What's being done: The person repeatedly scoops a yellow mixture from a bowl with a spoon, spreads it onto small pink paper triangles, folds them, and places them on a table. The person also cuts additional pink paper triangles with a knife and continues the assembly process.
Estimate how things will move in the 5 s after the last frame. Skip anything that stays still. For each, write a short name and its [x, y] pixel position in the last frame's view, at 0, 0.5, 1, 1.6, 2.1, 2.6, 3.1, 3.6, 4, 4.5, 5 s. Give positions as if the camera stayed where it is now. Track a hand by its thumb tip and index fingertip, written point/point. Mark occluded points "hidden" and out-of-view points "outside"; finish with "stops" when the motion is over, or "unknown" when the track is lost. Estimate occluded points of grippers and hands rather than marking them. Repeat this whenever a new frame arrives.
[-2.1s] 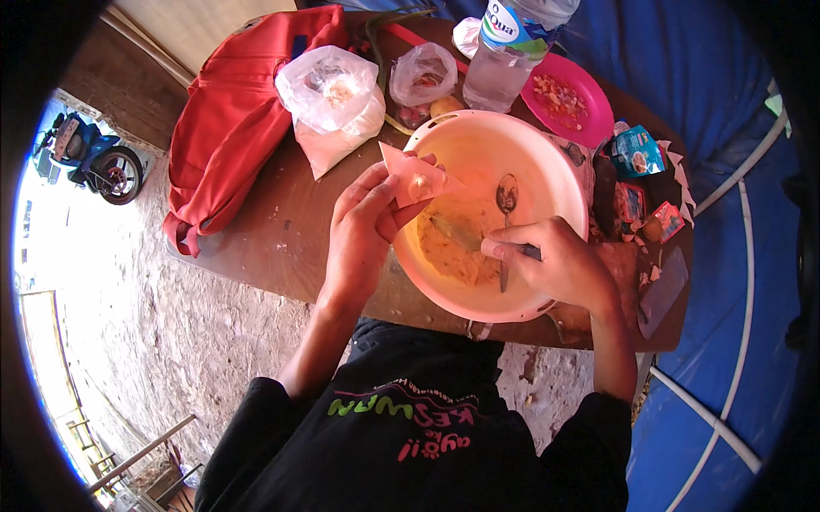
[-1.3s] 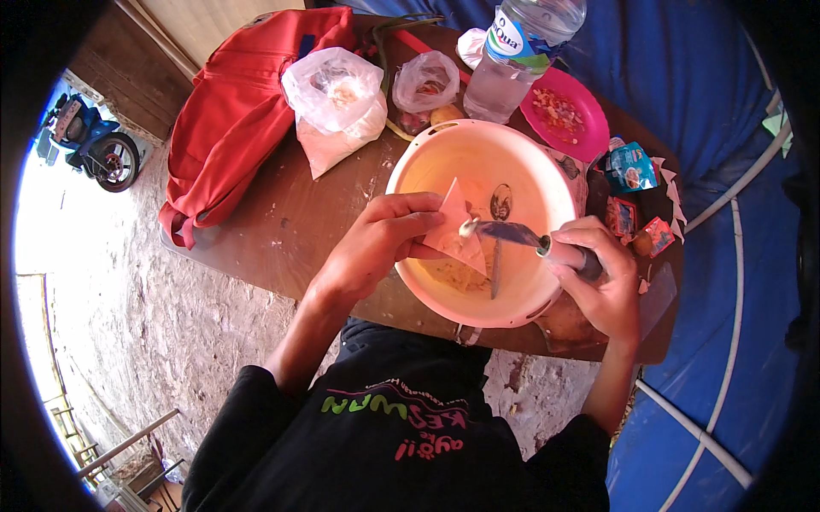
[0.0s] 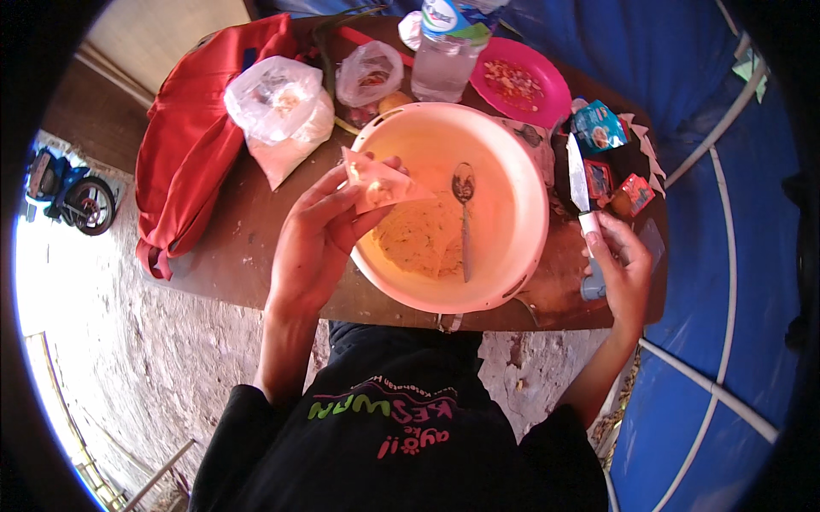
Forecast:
knife with white and grey handle: [587, 218] [551, 263] hidden hidden hidden hidden hidden [542, 262] stops
small pink wrapper triangle with filling: [381, 186] [431, 191] [503, 278] [505, 269] [507, 265] [521, 264] [521, 270] [512, 277] [517, 286] [577, 262] [656, 175]
left hand: [352, 184]/[376, 156] [410, 190]/[430, 171] [498, 254]/[511, 242] [506, 296]/[514, 256] [497, 294]/[507, 261] [496, 257]/[498, 222] [495, 278]/[500, 255] [496, 285]/[509, 261] [501, 293]/[519, 270] [475, 254]/[479, 245] [371, 195]/[366, 202]
right hand: [592, 236]/[592, 217] [562, 265]/[567, 250] [497, 309]/[523, 240] [493, 285]/[516, 245] [493, 278]/[515, 251] [514, 273]/[532, 262] [504, 283]/[523, 266] [511, 288]/[538, 266] [513, 297]/[532, 282] [587, 279]/[597, 272] [662, 178]/[662, 179]

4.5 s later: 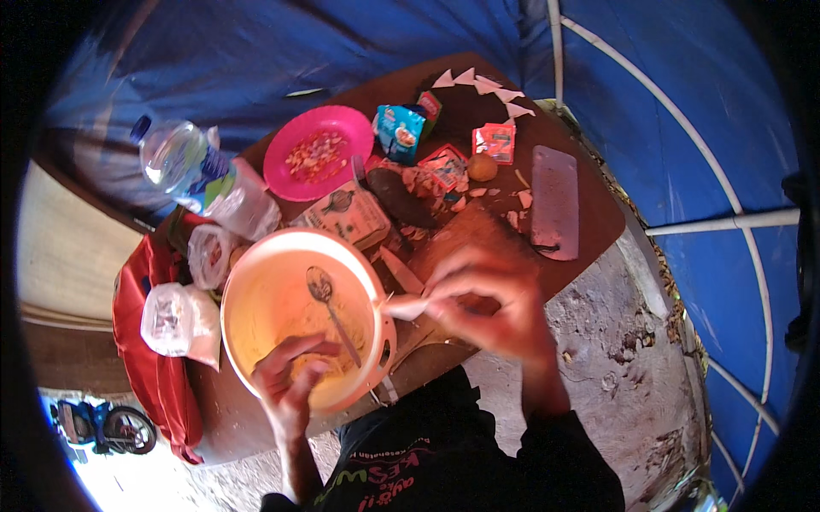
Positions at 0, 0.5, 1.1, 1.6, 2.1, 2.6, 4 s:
knife with white and grey handle: [413, 284] [413, 284] [413, 284] [433, 294] [428, 292] [385, 344] [385, 344]
small pink wrapper triangle with filling: [405, 307] [513, 101] hidden hidden hidden hidden hidden
large peach mixing bowl: [307, 320] [307, 320] [307, 320] [307, 320] [299, 327] [269, 352] [263, 356]
plastic packet of wonton wrappers: [346, 216] [346, 216] [346, 216] [346, 216] [346, 216] [332, 228] [353, 281]
left hand: [322, 359]/[325, 347] [258, 348]/[263, 351] [267, 350]/[266, 349] [250, 351]/[243, 341] [254, 388]/[243, 374] [221, 400]/[213, 394] [352, 281]/[310, 258]
right hand: [433, 311]/[434, 299] [519, 100]/[522, 98] [509, 87]/[525, 78] [443, 308]/[453, 291] [442, 302]/[456, 284] [327, 251]/[341, 223] [371, 260]/[358, 255]

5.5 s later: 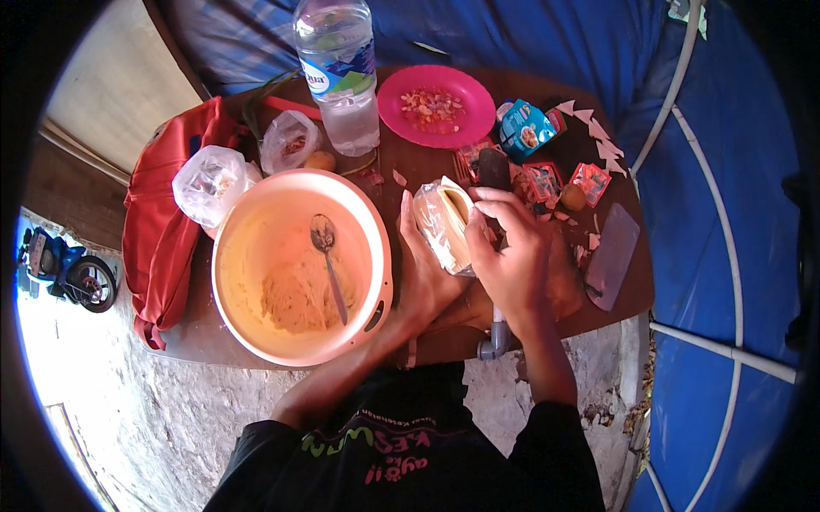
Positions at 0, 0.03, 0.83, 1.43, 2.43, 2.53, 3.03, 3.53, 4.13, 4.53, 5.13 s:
knife with white and grey handle: [498, 311] [498, 311] [498, 311] [498, 311] [496, 283] [501, 283] [516, 293] [513, 308] [577, 314] [587, 303] [575, 296]
plastic packet of wonton wrappers: [445, 225] [445, 226] [451, 216] [447, 219] [417, 208] [416, 198] [423, 193] stops
pale pink wrapper sheet: hidden hidden [466, 193] [548, 186] [551, 260] stops
wooden cutting board: [545, 271] [545, 271] [545, 271] [545, 271] [545, 271] [545, 271] [545, 271] [545, 271] [545, 271] [532, 285] [530, 272]
left hand: [481, 251]/[400, 195] [480, 252]/[398, 197] [486, 226]/[408, 177] [474, 222]/[413, 180] [421, 241]/[428, 234] [423, 223]/[421, 212] [514, 271]/[502, 238] [496, 226]/[502, 236] [494, 217]/[490, 205] [536, 254]/[539, 223] [504, 266]/[495, 221]
right hand: [479, 212]/[481, 200] [479, 211]/[482, 199] [488, 199]/[489, 188] [600, 181]/[597, 177] [485, 308]/[502, 302] [495, 308]/[507, 304] [506, 314]/[517, 303] [508, 332]/[521, 326] [569, 326]/[569, 322] [579, 308]/[580, 306] [562, 306]/[572, 295]

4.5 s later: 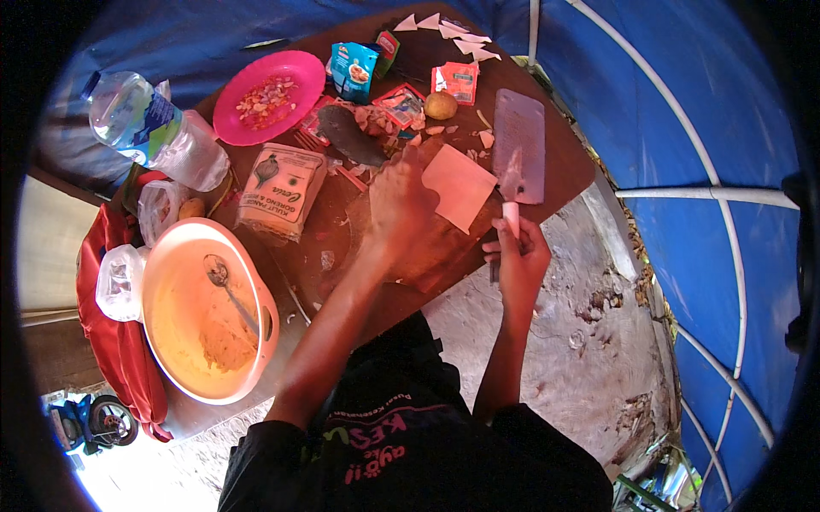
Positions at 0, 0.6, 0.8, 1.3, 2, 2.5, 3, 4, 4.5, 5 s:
knife with white and grey handle: [510, 210] [480, 209] [464, 209] [429, 228] [415, 217] [397, 206] [374, 189] [367, 197] [387, 215] [400, 239]
pale pink wrapper sheet: [457, 187] [457, 187] [411, 210] [409, 209] [414, 208] stops
wooden cutting board: [433, 220] [419, 208] stops
left hand: [429, 186]/[417, 153] [392, 216]/[361, 177] [435, 245]/[429, 194] [415, 239]/[420, 197] [423, 244]/[409, 183] [415, 224]/[408, 181] [417, 224]/[409, 182] [415, 224]/[408, 181] [412, 220]/[406, 177] [411, 213]/[406, 174]
right hand: [503, 219]/[507, 215] [476, 227]/[486, 210] [476, 224]/[481, 206] [446, 245]/[452, 222] [447, 234]/[450, 213] [446, 225]/[445, 207] [441, 210]/[441, 196] [435, 208]/[439, 197] [439, 224]/[443, 211] [443, 247]/[446, 231]

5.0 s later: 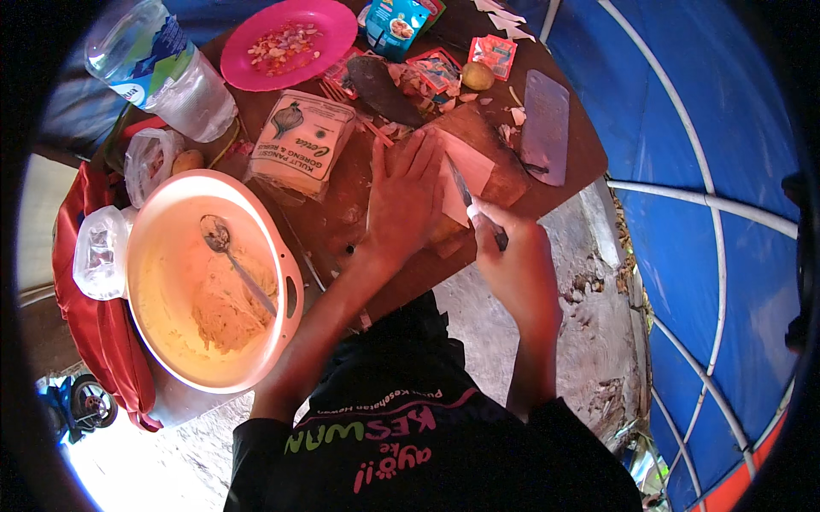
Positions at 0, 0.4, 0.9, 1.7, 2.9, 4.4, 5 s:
knife with white and grey handle: [471, 209] [472, 216] [468, 231] [479, 262] [484, 151] [539, 136] [539, 136]
pale pink wrapper sheet: [455, 174] [455, 174] [455, 174] [455, 174] [455, 174] [434, 164] [513, 176]
pale pink wrapper triangle: hidden hidden hidden hidden hidden [498, 154] [472, 132]
left hand: [439, 181]/[438, 140] [440, 179]/[439, 140] [442, 176]/[441, 135] [443, 175]/[438, 136] [443, 178]/[429, 130] [422, 201]/[414, 156] [467, 154]/[454, 131]
right hand: [479, 219]/[479, 203] [474, 225]/[471, 205] [474, 246]/[474, 222] [483, 276]/[484, 250] [486, 163]/[486, 154] [497, 155]/[503, 153] [500, 179]/[494, 163]

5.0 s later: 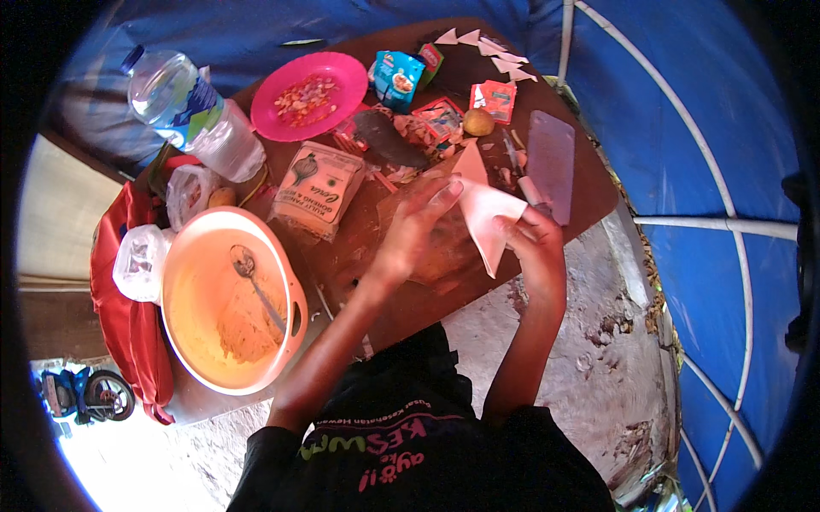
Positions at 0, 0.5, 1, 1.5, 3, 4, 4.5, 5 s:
knife with white and grey handle: [525, 183] [531, 186] [541, 189] [454, 240] [452, 238] [423, 245] [419, 252] [422, 263]
pale pink wrapper sheet: [487, 218] [410, 238] [410, 238] [419, 230] [411, 228] stops
left hand: [460, 199]/[454, 177] [395, 258]/[378, 238] [409, 255]/[391, 238] [429, 240]/[418, 204] [389, 205]/[383, 200] [419, 239]/[418, 207] stops
right hand: [495, 221]/[491, 206] [518, 210]/[536, 186] [550, 210]/[561, 194] [467, 259]/[473, 240] [476, 254]/[479, 235] [451, 262]/[452, 241] [444, 266]/[443, 243] [440, 282]/[440, 258]

